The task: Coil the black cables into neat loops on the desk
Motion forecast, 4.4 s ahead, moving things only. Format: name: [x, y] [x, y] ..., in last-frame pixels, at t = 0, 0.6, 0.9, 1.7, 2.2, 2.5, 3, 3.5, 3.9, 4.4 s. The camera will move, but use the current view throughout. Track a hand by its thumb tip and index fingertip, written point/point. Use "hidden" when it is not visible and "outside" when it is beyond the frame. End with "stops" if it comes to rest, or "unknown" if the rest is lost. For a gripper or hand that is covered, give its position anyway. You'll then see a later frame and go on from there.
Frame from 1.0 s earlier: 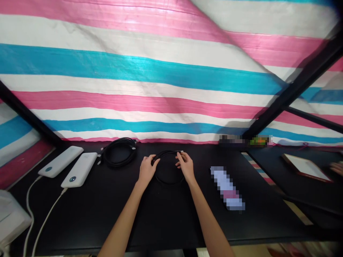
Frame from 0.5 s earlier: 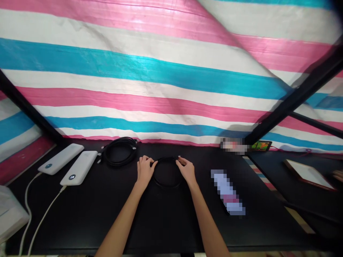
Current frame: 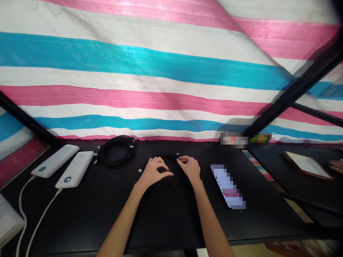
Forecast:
black cable: [167, 170] [162, 161] [162, 157] [160, 154] [158, 151] stops
left hand: [172, 173]/[168, 170] [171, 175]/[170, 173] [169, 170]/[169, 168] [161, 166]/[164, 163] [158, 162]/[161, 161] [158, 160]/[159, 157] [130, 154]/[127, 153] [131, 155]/[130, 152] [129, 153]/[130, 151] [120, 150]/[120, 147]
right hand: [179, 160]/[179, 160] [176, 160]/[178, 157] [174, 161]/[176, 155] [172, 163]/[174, 159] [174, 163]/[175, 159] stops

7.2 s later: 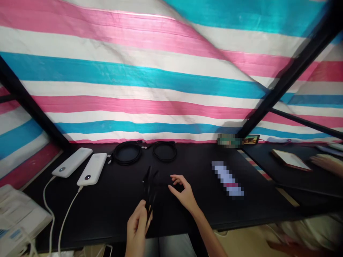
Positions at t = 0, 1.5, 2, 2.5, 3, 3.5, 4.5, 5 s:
black cable: [150, 196] [164, 209] [180, 209] [170, 210] [170, 212] [175, 209] [169, 202] [166, 204]
right hand: [171, 185]/[171, 177] [193, 191]/[187, 201] [230, 192]/[218, 194] [185, 193]/[178, 194] [194, 198]/[189, 195] [219, 192]/[206, 191] [187, 197]/[183, 192] [183, 194]/[180, 187]

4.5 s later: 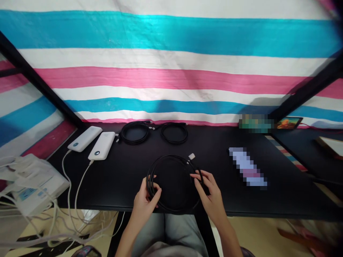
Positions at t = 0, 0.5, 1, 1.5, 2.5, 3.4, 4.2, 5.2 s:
black cable: [175, 183] [171, 185] [171, 190] [174, 182] [175, 187] [171, 188] [176, 148] [178, 134]
left hand: [161, 188]/[155, 177] [147, 180]/[154, 183] [138, 173]/[147, 174] [133, 173]/[142, 167] [148, 177]/[162, 166] [155, 175]/[155, 169] [169, 161]/[180, 153] [181, 140]/[178, 141]
right hand: [195, 181]/[191, 175] [191, 177]/[188, 170] [193, 173]/[191, 169] [212, 172]/[206, 170] [199, 172]/[198, 167] [193, 174]/[191, 170] [187, 156]/[197, 138] [201, 130]/[193, 141]

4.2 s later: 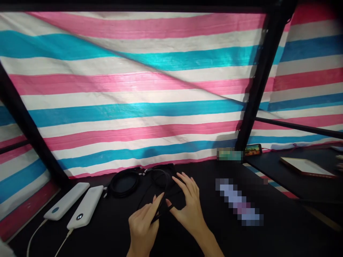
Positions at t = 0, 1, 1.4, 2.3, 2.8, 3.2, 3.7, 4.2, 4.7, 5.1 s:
black cable: [160, 191] [164, 176] [163, 176] [161, 187] [163, 190] [162, 196] [164, 205] [165, 223] [167, 222] [165, 194]
left hand: [155, 207]/[161, 195] [168, 182]/[167, 184] [167, 184]/[172, 186] [153, 187]/[152, 185] [154, 182]/[154, 185] [154, 183]/[150, 190] [157, 186]/[155, 192] [161, 202]/[158, 205] [162, 202]/[164, 197] [159, 185]/[158, 185]
right hand: [172, 198]/[175, 178] [181, 170]/[177, 181] [177, 171]/[173, 182] [165, 180]/[170, 169] [170, 175]/[171, 173] [168, 177]/[169, 183] [166, 181]/[164, 178] [160, 197]/[157, 188] [161, 197]/[158, 190] [169, 177]/[170, 173]

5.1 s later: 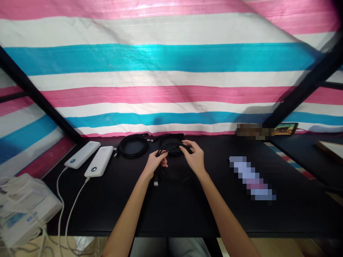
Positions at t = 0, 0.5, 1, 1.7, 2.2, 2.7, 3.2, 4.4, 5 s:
black cable: [174, 162] [173, 158] [171, 162] [171, 166] [171, 163] [178, 168] [180, 155] [172, 142] [171, 143]
left hand: [168, 153]/[167, 152] [164, 146]/[164, 154] [162, 145]/[162, 157] [163, 147]/[162, 158] [163, 146]/[160, 157] [169, 159]/[165, 160] [168, 154]/[159, 152] [167, 143]/[166, 149] [169, 145]/[165, 146]
right hand: [181, 147]/[182, 142] [183, 145]/[183, 142] [180, 147]/[182, 150] [179, 147]/[181, 155] [182, 145]/[179, 141] [182, 145]/[179, 146] [196, 140]/[192, 139] [183, 148]/[184, 139] [182, 145]/[186, 139]

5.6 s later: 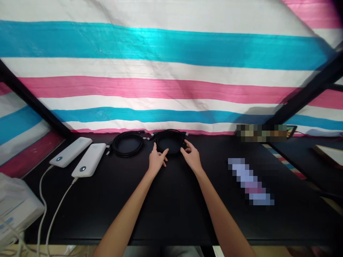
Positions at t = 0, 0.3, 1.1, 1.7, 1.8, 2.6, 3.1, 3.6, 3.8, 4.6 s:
left hand: [168, 149]/[155, 142] [163, 149]/[154, 142] [141, 148]/[139, 145] [139, 143]/[139, 143] [141, 144]/[139, 143] [137, 142]/[138, 140] [122, 148]/[113, 145] [122, 140]/[118, 138] [129, 137]/[124, 132] [126, 142]/[120, 138]
right hand: [182, 147]/[185, 139] [182, 148]/[182, 142] [187, 146]/[184, 145] [187, 147]/[183, 145] [186, 147]/[183, 145] [184, 148]/[181, 146] [184, 148]/[181, 147] [184, 148]/[181, 147] [183, 149]/[180, 148] [181, 150]/[178, 150]

